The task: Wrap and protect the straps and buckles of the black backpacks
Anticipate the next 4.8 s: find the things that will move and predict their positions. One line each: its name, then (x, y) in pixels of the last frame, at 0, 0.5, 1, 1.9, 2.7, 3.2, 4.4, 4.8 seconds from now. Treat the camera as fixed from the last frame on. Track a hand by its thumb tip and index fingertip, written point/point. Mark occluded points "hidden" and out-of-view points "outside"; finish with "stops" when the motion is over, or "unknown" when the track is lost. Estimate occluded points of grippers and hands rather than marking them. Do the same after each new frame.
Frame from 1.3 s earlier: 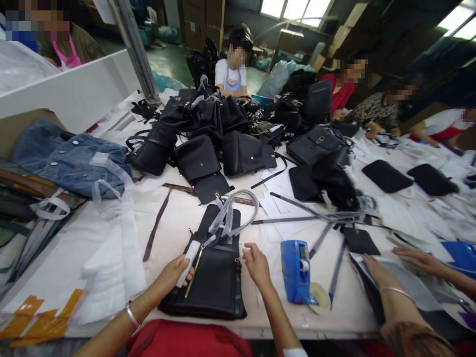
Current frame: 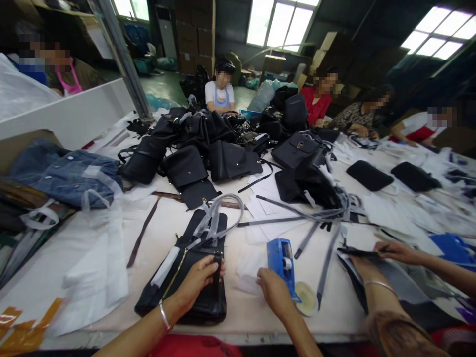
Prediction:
white foam wrapping sheet: (251, 271) (228, 267) (218, 262) (225, 259) (228, 261) (228, 260) (225, 271) (226, 276)
left hand: (219, 264)/(224, 262) (221, 263)/(223, 247) (221, 261)/(225, 258) (227, 260)/(228, 249) (228, 259)/(231, 253) (231, 260)/(233, 252) (236, 266)/(235, 265) (231, 271)/(233, 278)
right hand: (261, 278)/(258, 279) (228, 263)/(224, 257) (225, 265)/(224, 257) (232, 250)/(232, 250) (235, 250)/(233, 249) (235, 250)/(234, 250) (234, 257)/(236, 263) (234, 262)/(232, 267)

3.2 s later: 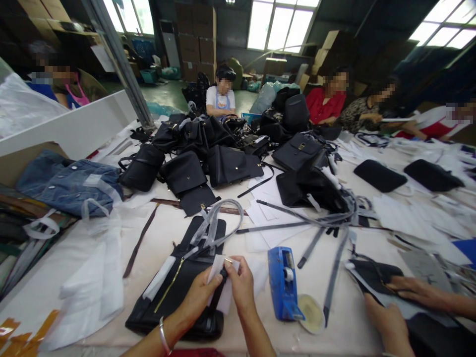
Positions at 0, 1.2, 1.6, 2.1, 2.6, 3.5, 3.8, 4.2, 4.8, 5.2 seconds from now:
white foam wrapping sheet: (222, 273) (218, 285) (217, 292) (215, 287) (236, 286) (233, 293) (227, 296) stops
left hand: (223, 274)/(227, 264) (228, 281)/(229, 278) (222, 286)/(225, 295) (222, 281)/(227, 279) (232, 294)/(241, 280) (244, 290)/(235, 285) (238, 290)/(231, 285) stops
right hand: (228, 262)/(228, 261) (228, 270)/(230, 277) (226, 276)/(225, 281) (227, 275)/(225, 274) (243, 275)/(245, 284) (247, 287)/(245, 285) (299, 303)/(299, 305) (302, 317)/(303, 329) (300, 330)/(303, 335) (296, 340)/(301, 355)

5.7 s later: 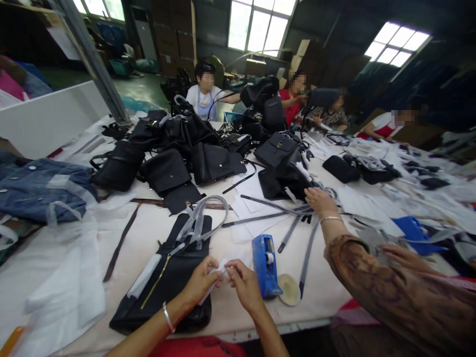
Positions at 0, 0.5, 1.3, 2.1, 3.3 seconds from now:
left hand: (224, 272)/(217, 269) (219, 267)/(219, 268) (213, 269)/(217, 273) (211, 274)/(215, 278) (218, 279)/(216, 281)
right hand: (230, 269)/(225, 269) (226, 263)/(227, 257) (223, 262)/(223, 256) (210, 277)/(215, 266) (283, 290)/(284, 300)

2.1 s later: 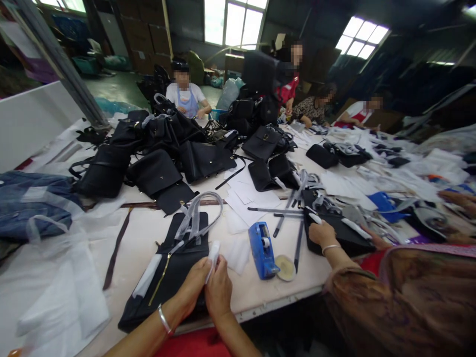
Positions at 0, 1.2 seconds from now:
right hand: (212, 265)/(216, 255) (280, 266)/(281, 274)

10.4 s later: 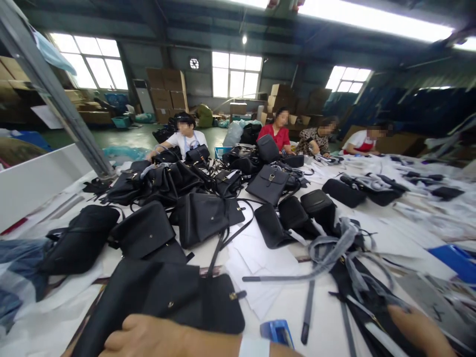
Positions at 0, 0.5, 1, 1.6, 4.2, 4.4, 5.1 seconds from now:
black backpack with gold zipper: (152, 307) outside outside outside outside outside outside
right hand: outside outside outside outside outside/(34, 297) outside outside

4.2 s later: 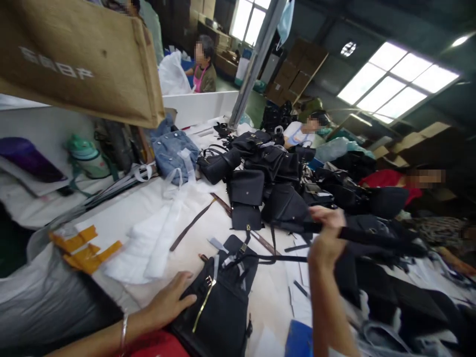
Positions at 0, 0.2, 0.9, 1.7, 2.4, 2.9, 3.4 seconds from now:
white foam wrapping sheet: hidden hidden hidden (271, 354) (241, 282) (211, 292) (214, 289)
left hand: (192, 296)/(197, 278) (196, 307)/(203, 281) (189, 292)/(186, 296) (200, 298)/(191, 300) (217, 290)/(217, 293) (212, 291)/(213, 271) (219, 281)/(223, 275)
right hand: (331, 219)/(316, 221) (215, 246)/(213, 243) (249, 294)/(244, 283) outside (244, 294)/(245, 283) (213, 301)/(211, 288) (222, 291)/(219, 280)

